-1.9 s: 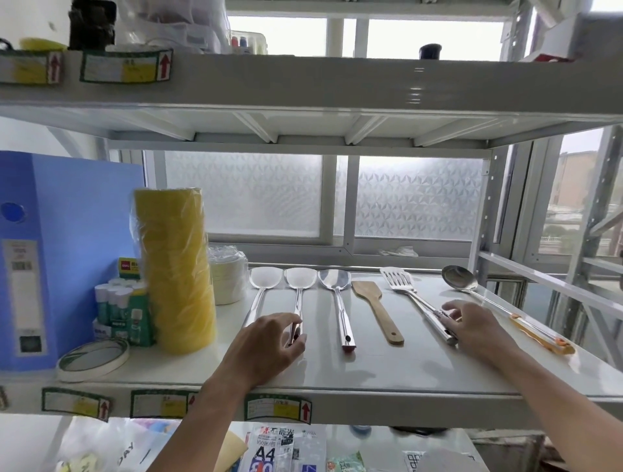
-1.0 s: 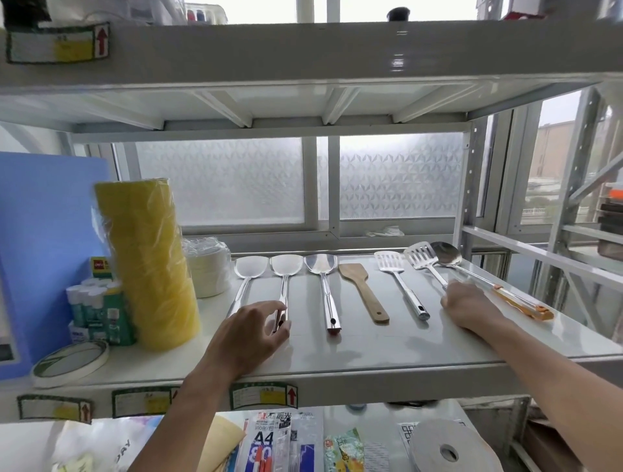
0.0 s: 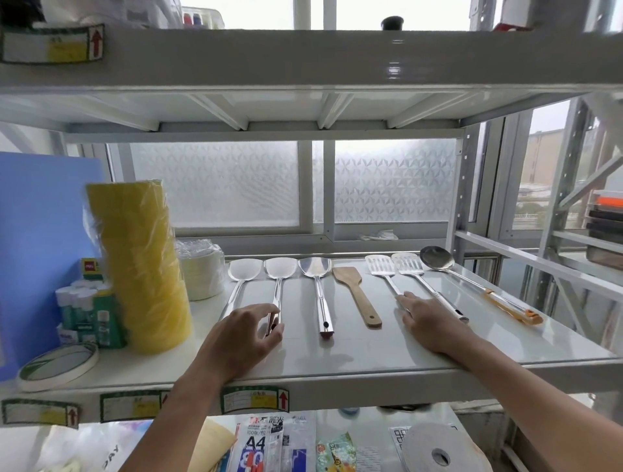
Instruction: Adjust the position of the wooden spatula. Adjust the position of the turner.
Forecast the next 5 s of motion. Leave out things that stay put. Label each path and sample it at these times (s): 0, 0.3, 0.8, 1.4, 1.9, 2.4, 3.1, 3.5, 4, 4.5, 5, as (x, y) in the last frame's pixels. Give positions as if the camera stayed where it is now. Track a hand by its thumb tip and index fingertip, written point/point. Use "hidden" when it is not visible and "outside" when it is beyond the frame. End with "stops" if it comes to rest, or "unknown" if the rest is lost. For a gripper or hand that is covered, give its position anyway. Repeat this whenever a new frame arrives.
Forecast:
right hand: (401, 309)/(397, 300) (403, 310)/(398, 296) (406, 311)/(399, 296) (437, 299)/(430, 286) (438, 304)/(436, 306) (434, 303)/(432, 303) (438, 303)/(433, 302) (440, 302)/(434, 299) (436, 303)/(431, 291) (506, 308)/(490, 292) (506, 310)/(489, 295)

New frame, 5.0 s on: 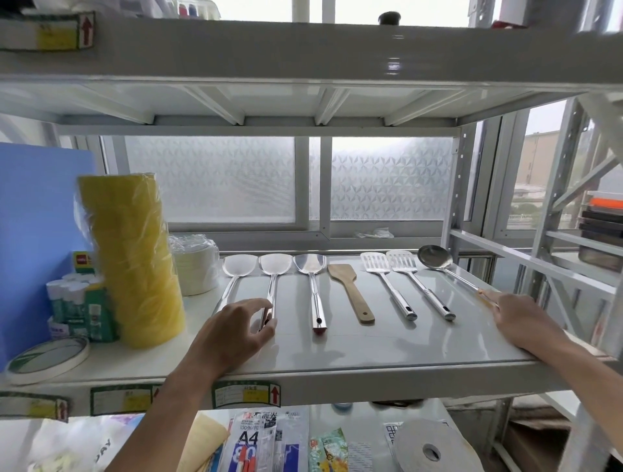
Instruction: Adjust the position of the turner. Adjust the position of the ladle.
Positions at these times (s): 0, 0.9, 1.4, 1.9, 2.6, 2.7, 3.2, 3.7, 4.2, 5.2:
right hand: (498, 308)/(481, 293) (482, 295)/(470, 283) (358, 303)/(346, 287) (357, 310)/(352, 321) (350, 310)/(349, 321) stops

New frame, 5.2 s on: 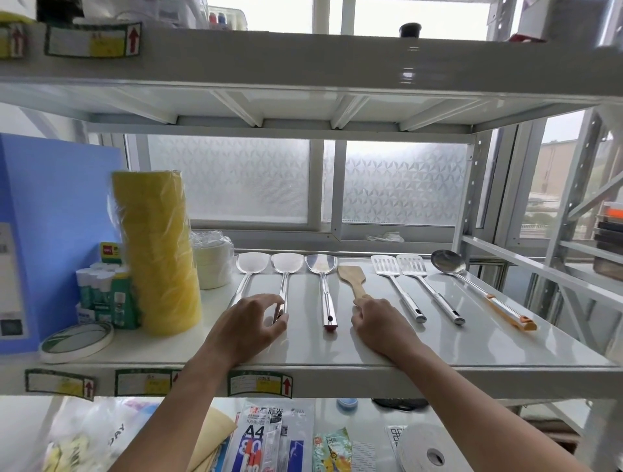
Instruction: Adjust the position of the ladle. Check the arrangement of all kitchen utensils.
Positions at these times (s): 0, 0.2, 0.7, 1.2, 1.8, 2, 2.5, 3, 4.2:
left hand: (287, 312)/(285, 302) (286, 312)/(284, 302) (286, 313)/(285, 304) (286, 309)/(283, 283) (295, 314)/(284, 272) (306, 311)/(289, 263) (339, 312)/(316, 256) (423, 317)/(420, 292) (429, 313)/(423, 305)
right hand: (359, 310)/(360, 319) (359, 310)/(360, 318) (359, 309)/(357, 308) (358, 305)/(357, 299) (390, 293)/(391, 272) (395, 287)/(397, 249) (469, 293)/(462, 267) (440, 306)/(428, 289) (443, 307)/(434, 300)

